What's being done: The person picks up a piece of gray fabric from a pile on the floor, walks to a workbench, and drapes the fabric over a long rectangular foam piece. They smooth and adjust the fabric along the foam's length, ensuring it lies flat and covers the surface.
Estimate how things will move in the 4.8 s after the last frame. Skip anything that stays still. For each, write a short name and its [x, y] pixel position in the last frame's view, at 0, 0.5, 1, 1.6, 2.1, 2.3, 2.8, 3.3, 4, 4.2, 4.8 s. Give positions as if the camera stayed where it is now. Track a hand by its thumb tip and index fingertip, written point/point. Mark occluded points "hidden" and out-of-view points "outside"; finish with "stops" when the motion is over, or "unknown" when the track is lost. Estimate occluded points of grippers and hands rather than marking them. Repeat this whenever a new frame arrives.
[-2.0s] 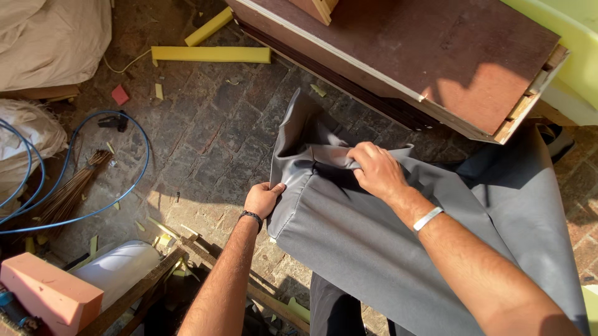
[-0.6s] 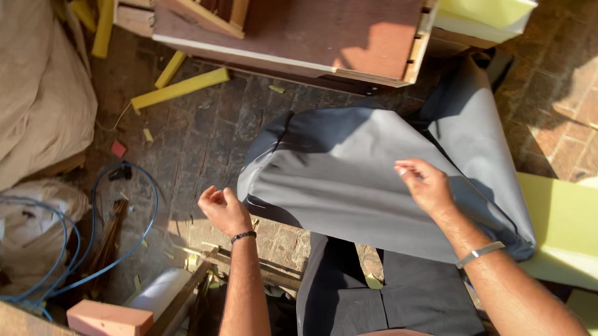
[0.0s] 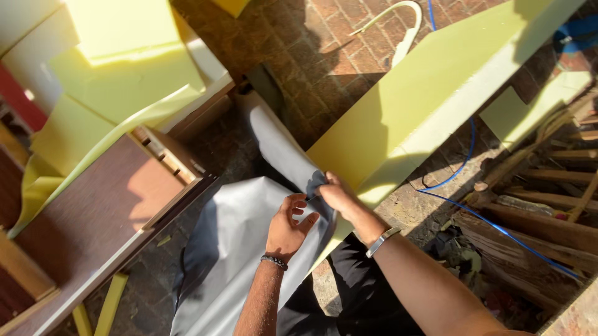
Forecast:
gray fabric cover: [252, 219] [282, 179] [283, 193] [306, 152] [331, 126] [340, 118] [416, 55] [423, 76] [458, 30] [476, 18] [466, 45]
left hand: [315, 219]/[299, 198] [316, 226]/[317, 202] [323, 221]/[323, 202] [341, 210]/[337, 194] [388, 131]/[393, 117] [393, 147]/[400, 133] [412, 148]/[416, 132] [457, 51]/[448, 54] [537, 11]/outside outside [559, 25]/[562, 12]
right hand: [321, 186]/[320, 180] [337, 142]/[339, 133] [308, 139]/[315, 147] [359, 87]/[355, 79] [373, 86]/[369, 90] [373, 60]/[361, 70] [486, 22]/[493, 10] [486, 77]/[481, 75] [556, 29]/[546, 31] [564, 16]/[554, 18] [528, 10]/[525, 19]

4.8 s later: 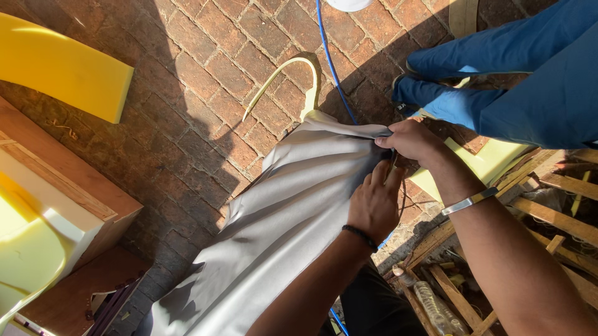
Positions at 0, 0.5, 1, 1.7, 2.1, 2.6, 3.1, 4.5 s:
gray fabric cover: [280, 219] [286, 218] [282, 230] [282, 234] [256, 245] [217, 280] [210, 298] [161, 323]
long yellow foam-padded panel: [354, 168] [354, 168] hidden hidden hidden [289, 244] hidden hidden
left hand: [388, 193]/[396, 170] [359, 228]/[367, 214] [369, 219]/[375, 212] [375, 217]/[381, 208] [322, 259]/[326, 240] [217, 325]/[217, 321] [239, 326]/[242, 322] outside
right hand: [378, 140]/[381, 145] [393, 128]/[388, 127] [395, 132]/[402, 123] [406, 131]/[407, 124] [412, 116]/[426, 112] [273, 253]/[277, 255] [297, 254]/[303, 258] [184, 281]/[185, 275]

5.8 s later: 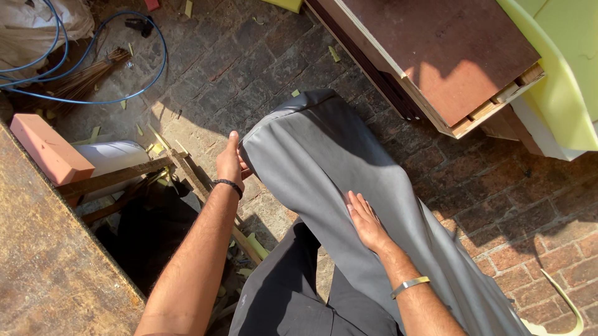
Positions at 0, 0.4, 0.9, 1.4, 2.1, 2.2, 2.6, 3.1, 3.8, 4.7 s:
gray fabric cover: [364, 201] [356, 188] [346, 185] [338, 192] [341, 202] [337, 199] [316, 183] [320, 171] [329, 186] [390, 268]
left hand: [233, 135]/[243, 151] [233, 128]/[239, 139] [251, 134]/[253, 143] [248, 135]/[246, 143] [260, 135]/[259, 150] [268, 118]/[268, 135] [301, 107]/[296, 108] [307, 98]/[299, 98] [295, 122]/[288, 125] [327, 150]/[331, 138]
right hand: [349, 204]/[349, 192] [305, 138]/[303, 128] [291, 131]/[291, 128] [294, 115]/[295, 115] [312, 134]/[316, 127] [324, 136]/[329, 127] [332, 121]/[349, 98] [347, 102]/[347, 100] [332, 118]/[339, 113] [413, 255]/[418, 248]

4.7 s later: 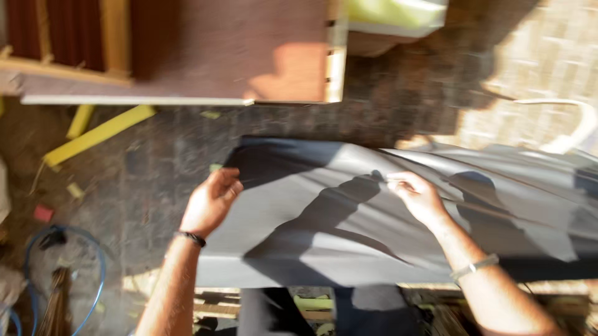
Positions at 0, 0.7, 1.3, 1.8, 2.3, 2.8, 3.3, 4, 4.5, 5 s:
gray fabric cover: [392, 215] [433, 217] [414, 194] [412, 206] [412, 213] [460, 212] [474, 213] [524, 207] [557, 217] [571, 232]
left hand: [244, 189]/[240, 176] [332, 260]/[331, 235] [311, 246]/[317, 241] [307, 264]/[315, 254] [341, 269]/[343, 258] [426, 270]/[443, 242] [388, 251]/[402, 222] [461, 240]/[458, 215] outside outside
right hand: [397, 188]/[396, 179] [491, 245]/[481, 247] [504, 205]/[506, 201] [492, 237]/[498, 235] [471, 244]/[470, 244] [480, 250]/[467, 249] [543, 253]/[537, 253] outside outside outside

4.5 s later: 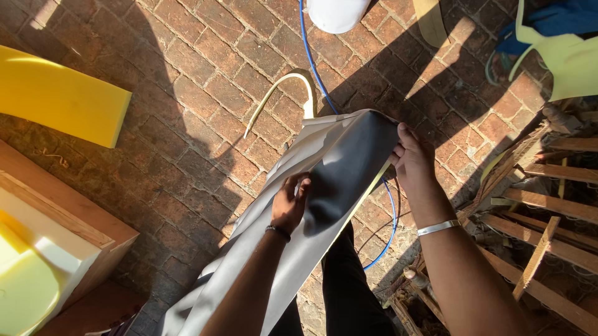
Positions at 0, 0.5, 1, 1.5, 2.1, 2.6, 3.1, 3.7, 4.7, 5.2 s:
gray fabric cover: [304, 210] [329, 203] [333, 200] [329, 203] [271, 214] [192, 270] [173, 295] outside outside outside
left hand: [308, 181]/[308, 173] [348, 142]/[347, 136] [346, 134]/[345, 135] [345, 134]/[339, 126] [282, 231]/[274, 217] [189, 299]/[172, 293] [187, 328]/[171, 322] outside outside outside
right hand: [402, 130]/[399, 131] [399, 146]/[395, 147] [407, 153]/[405, 158] [401, 152]/[402, 158] [305, 196]/[305, 188] [247, 185]/[253, 183] [197, 263]/[192, 252] [156, 324]/[146, 307] outside/[166, 323] [189, 282]/[196, 261]

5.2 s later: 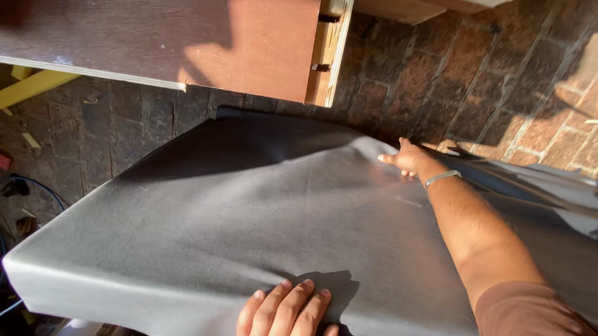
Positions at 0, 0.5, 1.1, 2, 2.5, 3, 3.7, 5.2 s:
gray fabric cover: [299, 224] [283, 214] [248, 205] [256, 202] [268, 196] [261, 194] [254, 206] [597, 308]
right hand: [385, 160]/[403, 149] [367, 150]/[370, 149] [260, 131]/[278, 125] [246, 126]/[253, 117] [225, 129]/[231, 128] [216, 123]/[223, 121] [104, 189]/[125, 201] [517, 317]/[567, 304]

